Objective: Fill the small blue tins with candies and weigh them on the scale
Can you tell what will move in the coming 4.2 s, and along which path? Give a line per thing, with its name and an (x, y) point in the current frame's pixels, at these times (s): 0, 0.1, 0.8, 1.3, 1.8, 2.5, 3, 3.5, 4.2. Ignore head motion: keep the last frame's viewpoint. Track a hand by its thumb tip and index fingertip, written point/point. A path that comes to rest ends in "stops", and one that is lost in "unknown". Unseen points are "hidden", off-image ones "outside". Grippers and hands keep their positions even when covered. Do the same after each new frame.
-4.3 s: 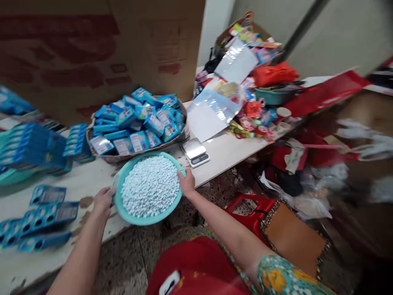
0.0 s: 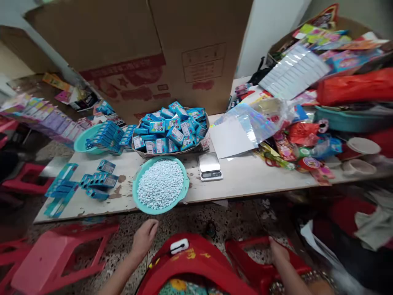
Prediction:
small blue tin: hidden hidden (176, 136) (176, 136) (174, 129) (168, 165) (158, 168) (179, 169) (163, 170)
handful of pale blue candies: hidden hidden hidden hidden (158, 172) (153, 174) hidden hidden (144, 163)
left hand: (161, 224)/(161, 223) (159, 213)/(159, 207) (167, 178)/(167, 172) (166, 175)/(166, 171) (159, 170)/(159, 168) (151, 164)/(154, 167) (154, 161)/(157, 163) unknown

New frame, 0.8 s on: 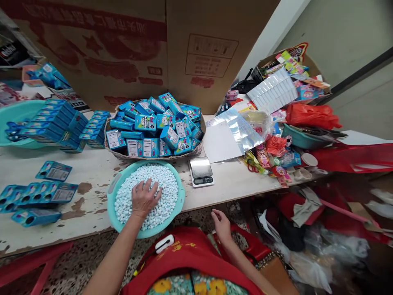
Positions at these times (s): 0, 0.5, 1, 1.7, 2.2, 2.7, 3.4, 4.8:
small blue tin: (170, 137) (170, 137) (169, 130) (163, 177) (152, 182) (180, 183) (159, 185) (150, 178)
handful of pale blue candies: hidden hidden (147, 185) (142, 189) hidden hidden (137, 182) hidden
left hand: (159, 190)/(158, 183) (157, 188)/(157, 182) (149, 182)/(149, 180) (140, 176)/(142, 179) (144, 172)/(147, 174) unknown
right hand: (213, 213)/(212, 211) (195, 163)/(197, 156) (166, 138)/(171, 121) (168, 167)/(163, 170) (151, 194)/(152, 174) (177, 182)/(181, 176) (152, 192)/(155, 182) (143, 184)/(147, 175)

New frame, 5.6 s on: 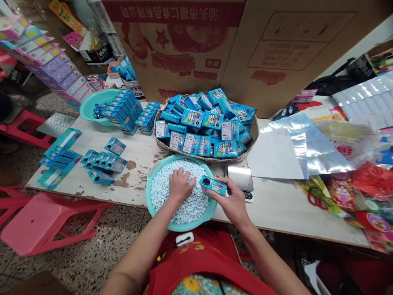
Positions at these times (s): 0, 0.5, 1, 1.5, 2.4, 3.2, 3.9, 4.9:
small blue tin: (213, 186) (205, 187) (193, 185) (193, 179) (196, 176) (215, 189) (197, 182) (246, 179)
handful of pale blue candies: hidden (177, 175) (179, 176) (180, 171) hidden hidden (188, 173) hidden
left hand: (194, 178)/(190, 176) (179, 162)/(179, 169) (175, 157)/(176, 167) (175, 152)/(178, 161) (184, 155)/(190, 156) (195, 173)/(191, 175) (184, 154)/(186, 167) (195, 167)/(191, 171)
right hand: (209, 190)/(215, 182) (202, 191)/(206, 182) (186, 188)/(189, 179) (186, 184)/(190, 175) (188, 181)/(193, 169) (210, 193)/(216, 183) (191, 187)/(195, 178) (244, 182)/(248, 175)

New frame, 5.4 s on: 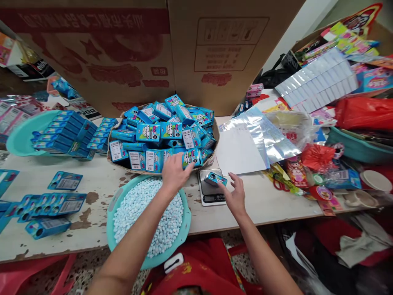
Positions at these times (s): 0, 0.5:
small blue tin: (191, 158) (212, 189)
left hand: (193, 164)/(185, 154) (204, 188)/(204, 178)
right hand: (220, 183)/(229, 174) (197, 201)/(207, 175)

